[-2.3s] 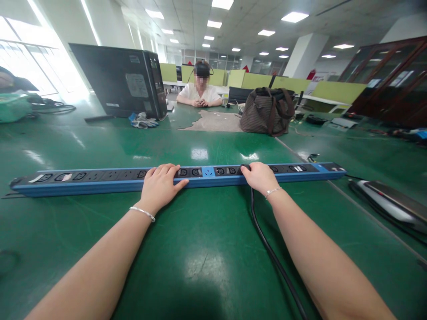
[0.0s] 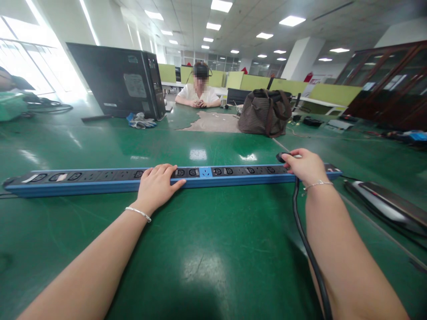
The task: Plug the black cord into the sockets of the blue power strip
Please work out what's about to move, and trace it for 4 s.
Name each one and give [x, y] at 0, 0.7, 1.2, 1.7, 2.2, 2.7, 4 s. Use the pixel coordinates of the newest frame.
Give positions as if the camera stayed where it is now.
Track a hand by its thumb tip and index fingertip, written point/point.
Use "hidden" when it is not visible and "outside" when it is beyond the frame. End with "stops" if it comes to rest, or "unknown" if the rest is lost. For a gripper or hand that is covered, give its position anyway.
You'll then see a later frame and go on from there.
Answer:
black power cord with plug: [282, 157] [284, 166] [284, 167] [284, 167] [285, 168] [285, 167] hidden
right hand: [281, 157]/[286, 157] [283, 164]/[288, 165] [281, 167]/[286, 167] stops

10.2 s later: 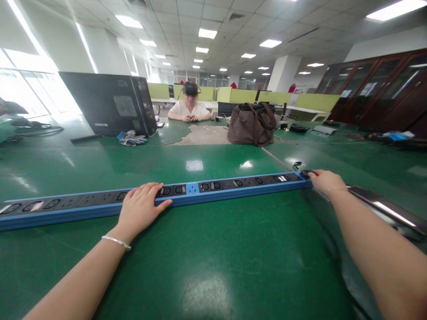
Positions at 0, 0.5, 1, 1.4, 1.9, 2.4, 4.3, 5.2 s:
black power cord with plug: [307, 173] [306, 174] [307, 174] [306, 175] [305, 175] [307, 174] hidden [296, 174]

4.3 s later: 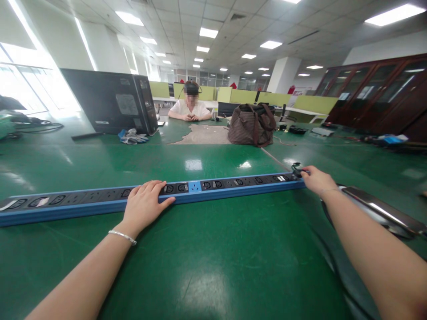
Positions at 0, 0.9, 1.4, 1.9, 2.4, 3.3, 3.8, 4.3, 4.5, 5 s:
black power cord with plug: hidden [294, 174] [295, 174] [295, 175] [295, 175] [296, 176] [307, 170] [295, 170] [290, 170] [273, 174]

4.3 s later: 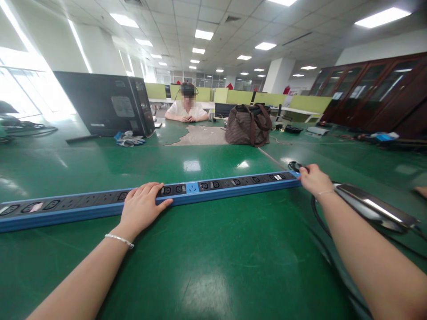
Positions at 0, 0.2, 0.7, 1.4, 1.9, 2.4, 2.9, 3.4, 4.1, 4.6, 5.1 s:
black power cord with plug: [291, 169] [287, 169] [270, 173] [269, 175] [267, 176] [267, 176] [268, 177] [268, 176] [268, 177] [269, 177] [273, 163]

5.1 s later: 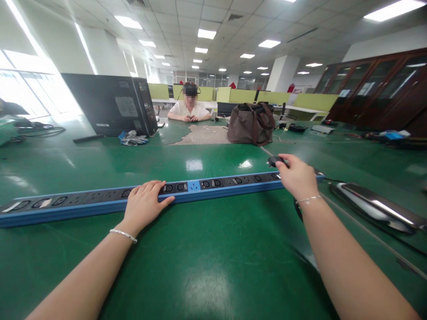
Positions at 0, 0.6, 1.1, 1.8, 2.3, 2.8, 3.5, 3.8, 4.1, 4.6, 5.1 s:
black power cord with plug: [276, 162] [247, 173] [235, 178] [230, 178] [232, 177] [228, 179] [231, 179] [231, 180] [231, 180] [231, 179] [241, 165]
right hand: [280, 162]/[280, 157] [251, 174]/[247, 169] [237, 177]/[233, 174] [231, 178]/[229, 175] [233, 177]/[232, 174] [229, 180]/[228, 177] [230, 181]/[228, 177] [230, 181]/[228, 177] [230, 181]/[227, 177] [231, 179]/[229, 175] [241, 166]/[239, 161]

